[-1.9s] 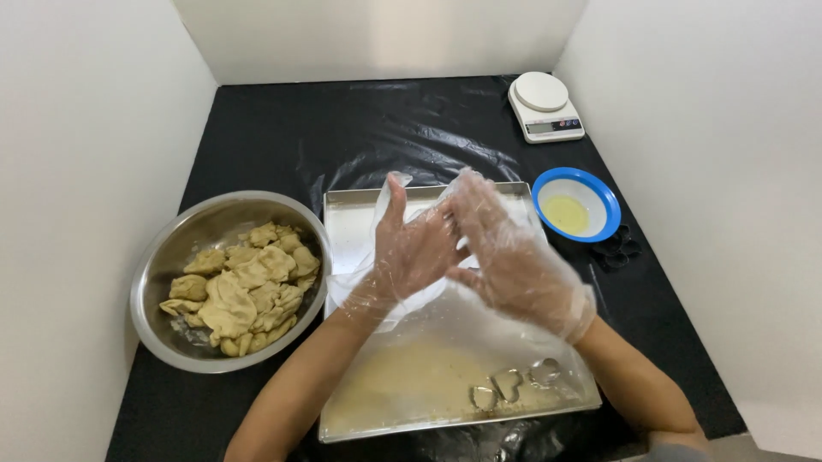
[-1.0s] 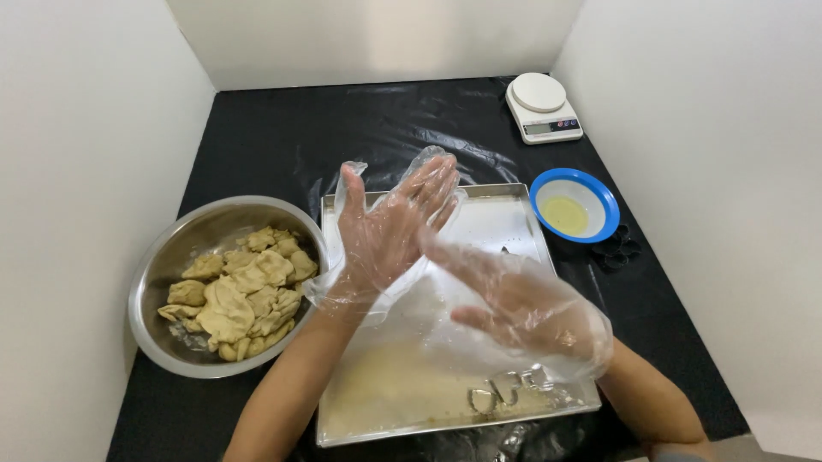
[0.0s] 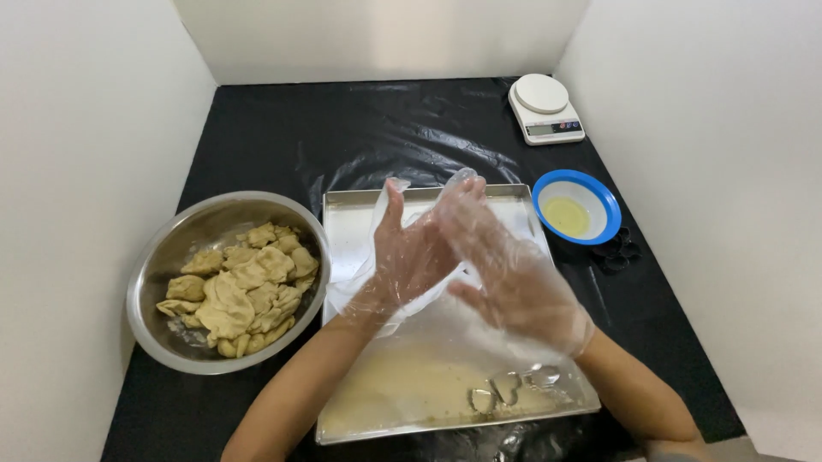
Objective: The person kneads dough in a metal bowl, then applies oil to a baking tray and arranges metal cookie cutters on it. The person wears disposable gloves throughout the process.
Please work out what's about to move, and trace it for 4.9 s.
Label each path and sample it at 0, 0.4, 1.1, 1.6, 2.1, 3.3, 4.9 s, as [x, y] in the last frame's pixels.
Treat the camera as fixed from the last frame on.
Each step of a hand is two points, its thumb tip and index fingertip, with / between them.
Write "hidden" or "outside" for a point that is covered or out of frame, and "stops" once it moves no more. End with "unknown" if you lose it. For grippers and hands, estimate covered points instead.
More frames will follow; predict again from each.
left hand: [389, 183]/[473, 180] [420, 193]/[482, 189] [358, 175]/[433, 162] [340, 166]/[425, 151] [341, 171]/[426, 147] [383, 184]/[471, 176] [410, 178]/[457, 166]
right hand: [438, 294]/[425, 222] [424, 332]/[420, 243] [421, 350]/[403, 261] [452, 269]/[455, 196] [419, 361]/[390, 296] [424, 290]/[438, 201] [567, 204]/[487, 195]

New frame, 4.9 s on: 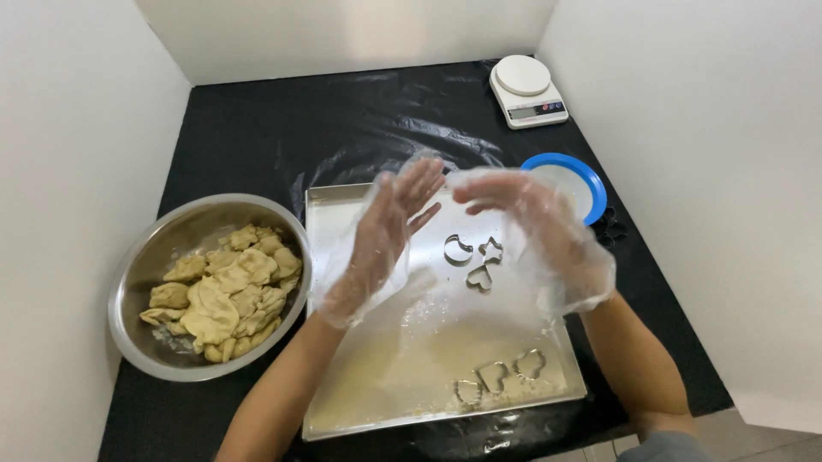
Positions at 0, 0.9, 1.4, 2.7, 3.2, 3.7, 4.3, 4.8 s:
left hand: [380, 172]/[432, 154] [563, 242]/[554, 184] [570, 235]/[561, 164] [536, 285]/[552, 228] [529, 292]/[526, 224] [527, 319]/[545, 246] [510, 280]/[507, 206] [504, 283]/[502, 201]
right hand: [535, 190]/[458, 184] [675, 105]/[609, 105] [674, 104]/[611, 104] [589, 122]/[486, 109] [557, 131]/[451, 122] [492, 157]/[405, 172] [523, 141]/[428, 153] [563, 140]/[451, 134]

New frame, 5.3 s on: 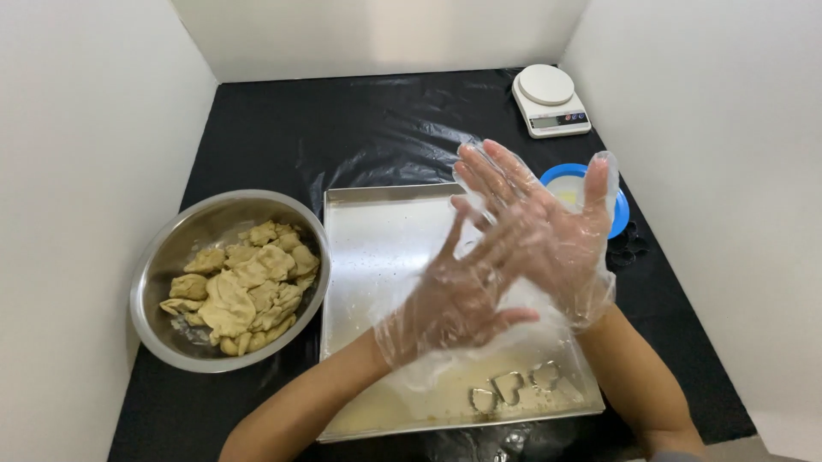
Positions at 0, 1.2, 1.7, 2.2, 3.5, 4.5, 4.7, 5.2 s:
left hand: [539, 315]/[546, 230] [520, 286]/[520, 215] [536, 339]/[553, 270] [532, 317]/[539, 250] [548, 357]/[563, 268] [556, 369]/[573, 276] [554, 365]/[578, 283] [541, 328]/[539, 226]
right hand: [603, 160]/[483, 148] [611, 155]/[498, 137] [635, 161]/[518, 126] [644, 160]/[537, 118] [596, 170]/[497, 145] [569, 174]/[470, 158] [572, 172]/[470, 157] [567, 171]/[462, 160]

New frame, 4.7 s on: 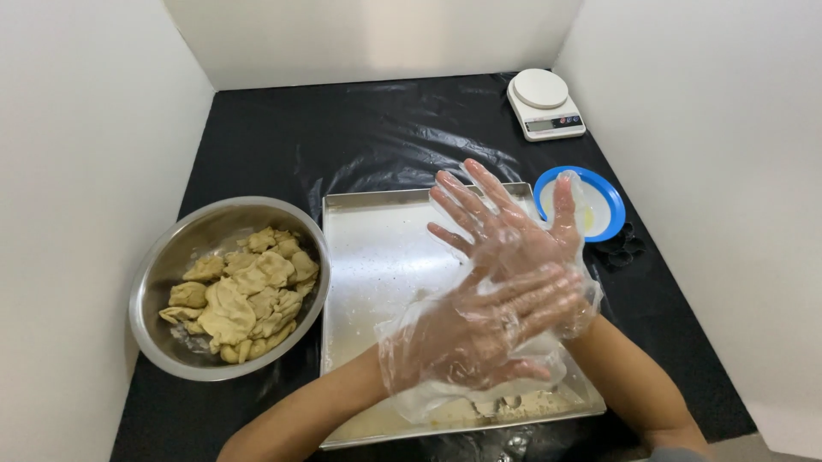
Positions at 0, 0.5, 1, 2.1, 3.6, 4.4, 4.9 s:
left hand: [553, 371]/[576, 288] [539, 333]/[535, 230] [514, 293]/[502, 200] [550, 346]/[534, 238] [544, 361]/[562, 296] [326, 168]/[432, 133] [319, 184]/[396, 129]
right hand: [566, 176]/[465, 162] [561, 175]/[457, 166] [564, 175]/[457, 171] [573, 168]/[468, 158] [587, 170]/[493, 149] [483, 276]/[453, 224] [420, 379]/[375, 326]

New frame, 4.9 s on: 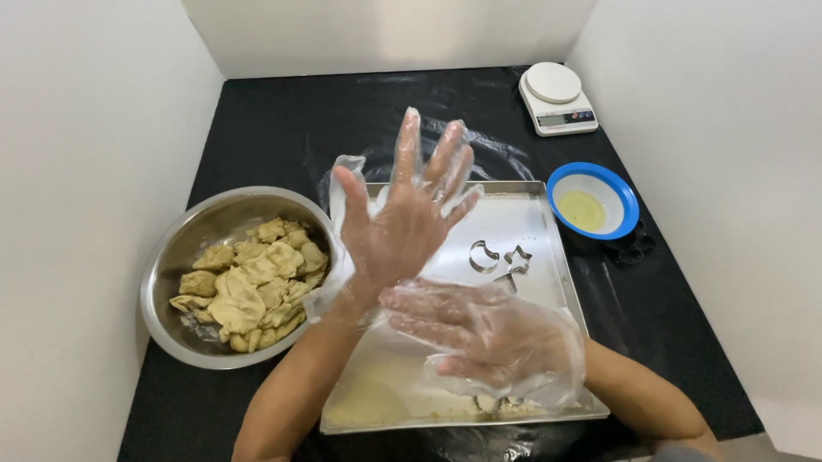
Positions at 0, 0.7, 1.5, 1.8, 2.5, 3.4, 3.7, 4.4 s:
left hand: [337, 171]/[414, 117] [330, 189]/[361, 143] [365, 178]/[439, 127] [377, 186]/[460, 139] [405, 191]/[491, 161] [318, 178]/[395, 116] [511, 260]/[496, 169] [572, 369]/[574, 265]
right hand: [434, 368]/[390, 314] [424, 322]/[446, 280] [485, 267]/[493, 188] [446, 312]/[444, 214] [458, 292]/[461, 199] [449, 330]/[415, 263] [612, 169]/[511, 149] [566, 184]/[487, 163]

